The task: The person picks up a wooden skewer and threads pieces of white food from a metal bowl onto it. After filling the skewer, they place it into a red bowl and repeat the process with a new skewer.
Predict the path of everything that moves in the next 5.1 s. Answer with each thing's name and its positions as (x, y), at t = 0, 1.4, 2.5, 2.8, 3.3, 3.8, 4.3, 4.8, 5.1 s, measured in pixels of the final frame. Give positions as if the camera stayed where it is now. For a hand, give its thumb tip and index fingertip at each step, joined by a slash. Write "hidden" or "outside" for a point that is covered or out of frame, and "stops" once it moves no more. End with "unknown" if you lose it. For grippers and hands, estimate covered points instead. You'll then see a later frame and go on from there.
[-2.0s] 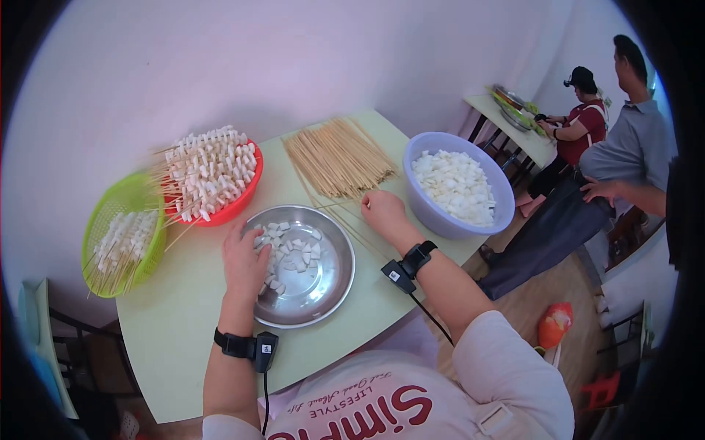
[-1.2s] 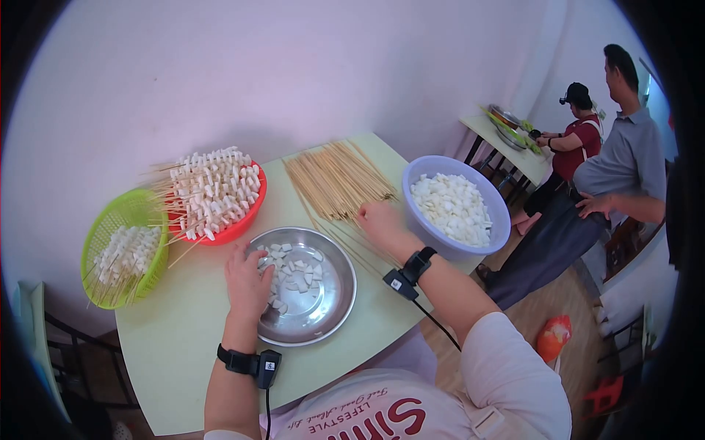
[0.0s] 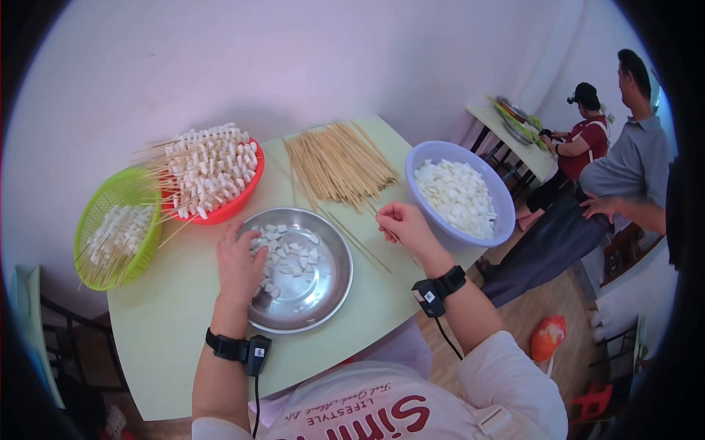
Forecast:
wooden skewer: (372, 208) (318, 197) (288, 241) (274, 254) (270, 255) (283, 257) (279, 247) (269, 245) (259, 228)
white food piece: hidden hidden (223, 222) (215, 226) (215, 226) (220, 226) (264, 239) (238, 226) (272, 238)
left hand: (262, 250)/(256, 235) (269, 244)/(262, 232) (223, 225)/(221, 220) (214, 230)/(213, 228) (214, 232)/(211, 229) (220, 233)/(216, 231) (262, 244)/(257, 237) (234, 235)/(229, 232) (272, 245)/(267, 238)
right hand: (377, 220)/(378, 220) (319, 199)/(307, 191) (297, 250)/(280, 235) (293, 267)/(274, 252) (293, 269)/(275, 257) (295, 261)/(277, 258) (294, 258)/(281, 251) (291, 257)/(286, 264) (292, 250)/(286, 262)

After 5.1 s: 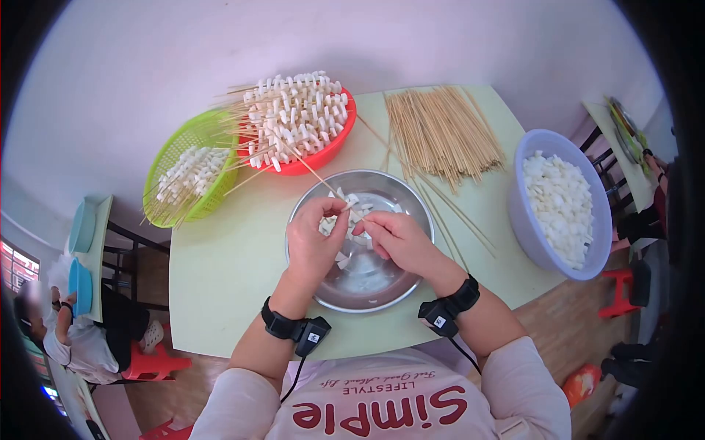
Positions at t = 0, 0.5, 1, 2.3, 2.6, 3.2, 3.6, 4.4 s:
wooden skewer: (334, 192) (350, 197) (348, 196) (384, 177) (395, 195) (354, 239) (356, 240) (360, 239)
white food piece: (346, 207) (358, 211) (357, 210) (384, 200) (397, 208) (351, 237) (355, 239) (357, 237)
left hand: (345, 215)/(340, 206) (349, 220)/(349, 212) (351, 220)/(350, 210) (323, 221)/(326, 209) (330, 222)/(333, 210) (295, 189)/(293, 183) (294, 189)/(288, 183) (296, 191)/(290, 188)
right hand: (366, 225)/(356, 235) (382, 201)/(364, 203) (365, 228)/(356, 210) (387, 208)/(372, 189) (396, 193)/(382, 202) (362, 247)/(345, 230) stops

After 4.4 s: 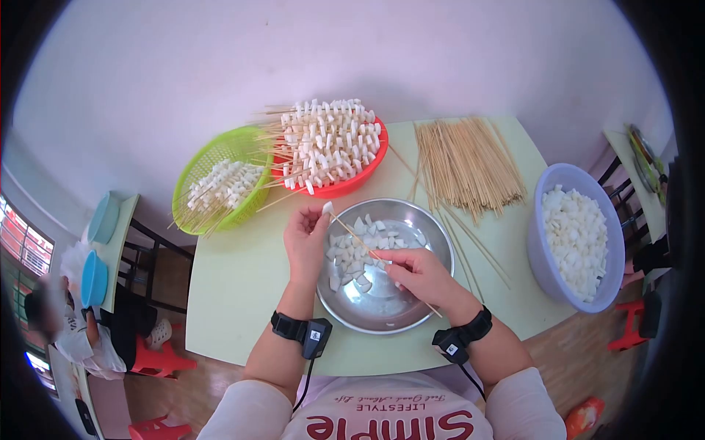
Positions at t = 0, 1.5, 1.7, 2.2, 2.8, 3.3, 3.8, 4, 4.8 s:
wooden skewer: (384, 264) (371, 228) (373, 227) (421, 192) (379, 224) (432, 189) (384, 215) (359, 241) (363, 238)
white food piece: (381, 262) (387, 238) (387, 239) (426, 209) (391, 238) (435, 205) (399, 232) (376, 250) (384, 252)
white food piece: (328, 208) (375, 229) (378, 230) (423, 195) (383, 224) (433, 192) (390, 222) (367, 244) (375, 245)
white food piece: hidden hidden hidden hidden hidden hidden (346, 205) (304, 201) (297, 199)
left hand: (326, 214)/(321, 210) (371, 238)/(365, 232) (373, 238)/(367, 233) (358, 233)/(356, 220) (376, 225)/(384, 215) (380, 238)/(379, 226) (350, 216)/(347, 208) (306, 204)/(302, 200) (300, 205)/(294, 203)
right hand: (388, 271)/(372, 254) (394, 250)/(388, 242) (394, 250)/(386, 245) (423, 225)/(419, 200) (397, 250)/(396, 213) (424, 225)/(430, 193) (407, 238)/(402, 207) (390, 262)/(374, 236) (393, 260)/(379, 236)

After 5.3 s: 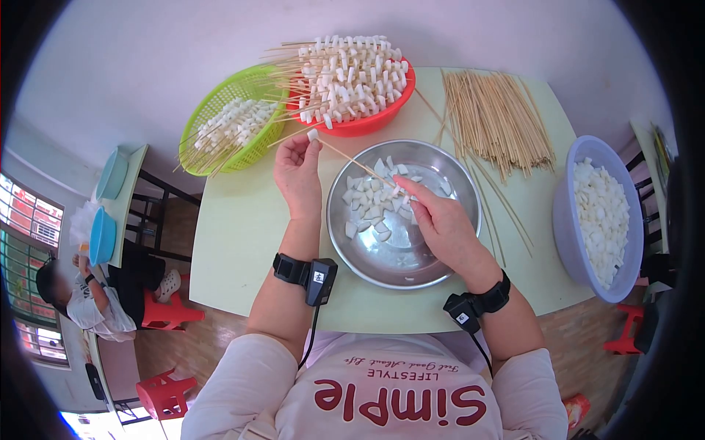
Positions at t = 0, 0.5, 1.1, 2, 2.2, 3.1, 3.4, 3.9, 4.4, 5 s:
wooden skewer: (383, 180) (384, 180) (391, 165) (399, 168) (394, 167) (461, 141) (453, 146) (428, 155) (391, 180) (388, 183)
white food piece: (405, 198) (407, 199) (415, 190) (413, 187) (414, 188) (461, 157) (455, 160) (436, 170) (413, 196) (412, 199)
white food piece: (397, 189) (398, 190) (406, 180) (407, 177) (406, 179) (461, 143) (453, 146) (430, 156) (401, 188) (400, 190)
white food piece: (313, 135) (319, 135) (387, 162) (398, 170) (397, 171) (462, 133) (453, 135) (425, 147) (393, 183) (391, 185)
left hand: (316, 141)/(309, 139) (319, 140)/(315, 140) (381, 168)/(376, 161) (392, 176)/(391, 167) (392, 178)/(389, 166) (384, 201)/(386, 191) (399, 192)/(399, 180) (398, 186)/(397, 176) (325, 141)/(322, 137) (318, 140)/(310, 137)
right hand: (416, 207)/(400, 181) (417, 207)/(400, 180) (421, 199)/(410, 169) (421, 196)/(413, 163) (417, 201)/(411, 163) (464, 162)/(451, 150) (457, 164)/(445, 152) (438, 176)/(427, 159) (418, 206)/(404, 180) (418, 206)/(403, 180)

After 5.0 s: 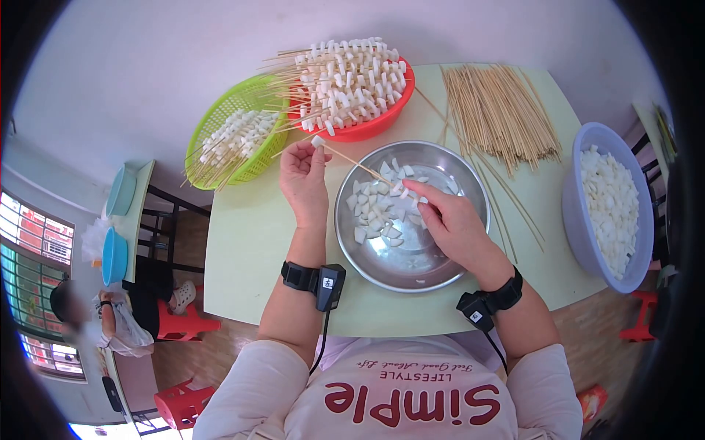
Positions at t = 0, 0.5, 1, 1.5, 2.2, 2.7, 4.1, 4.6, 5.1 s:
wooden skewer: (393, 187) (395, 189) (397, 189) (401, 181) (406, 179) (446, 140) (436, 142) (459, 135) (438, 143)
white food piece: (419, 201) (419, 202) (419, 203) (423, 197) (425, 195) (453, 164) (446, 167) (464, 157) (448, 165)
white food piece: (405, 194) (405, 195) (407, 195) (410, 189) (413, 186) (450, 151) (442, 156) (461, 146) (443, 154)
white food piece: (397, 189) (396, 190) (398, 190) (402, 183) (405, 178) (446, 140) (438, 146) (459, 135) (440, 146)
white food piece: (317, 142) (321, 143) (327, 145) (379, 165) (397, 170) (442, 130) (432, 136) (457, 126) (434, 135)
left hand: (320, 148)/(313, 145) (321, 147)/(316, 144) (327, 150)/(321, 147) (376, 174)/(370, 165) (392, 181)/(386, 173) (390, 179)/(388, 167) (389, 188)/(373, 180) (439, 215)/(443, 198) (420, 190)/(420, 177)
right hand: (425, 208)/(408, 183) (424, 211)/(408, 186) (426, 210)/(409, 186) (429, 205)/(414, 181) (429, 202)/(416, 179) (455, 175)/(454, 144) (450, 175)/(444, 144) (467, 165)/(463, 138) (450, 173)/(446, 145)

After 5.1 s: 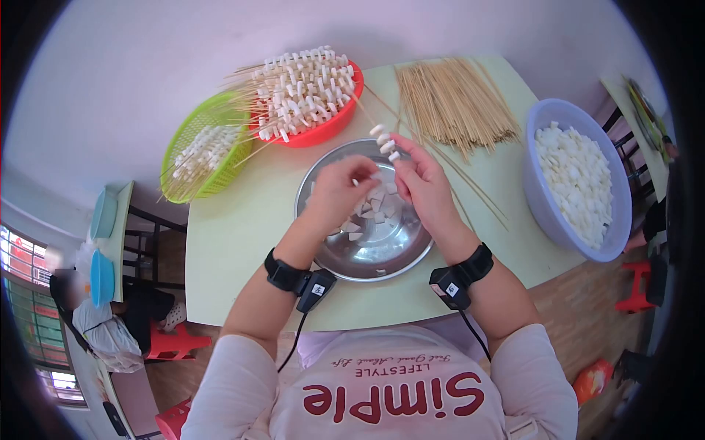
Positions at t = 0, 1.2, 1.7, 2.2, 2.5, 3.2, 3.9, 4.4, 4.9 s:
wooden skewer: (381, 136) (338, 187) (338, 186) (340, 186) (342, 185) (345, 180) (341, 172) stops
white food piece: (393, 156) (365, 198) (365, 197) (367, 198) (370, 195) (373, 192) (368, 189) stops
white food piece: (388, 146) (356, 195) (356, 195) (359, 197) (361, 195) (358, 186) (358, 182) (355, 179) (350, 185)
white food piece: (383, 139) (342, 189) (342, 189) (344, 189) (345, 186) (349, 183) (349, 177) (346, 173) (343, 179)
white food piece: (377, 130) (332, 185) (332, 184) (334, 184) (336, 181) (340, 178) (341, 172) (338, 166) (335, 171)
white food piece: (374, 176) (276, 154) (277, 154) (278, 153) (280, 153) (307, 157) (329, 162) stops
left hand: (372, 183)/(370, 171) (275, 160)/(270, 157) unknown
right hand: (395, 163)/(390, 137) (370, 208)/(349, 184) (369, 209)/(350, 184) (371, 208)/(352, 183) (372, 205)/(354, 181) (373, 200)/(356, 178) (373, 197)/(357, 178) (371, 197)/(355, 169) (368, 198)/(351, 174)

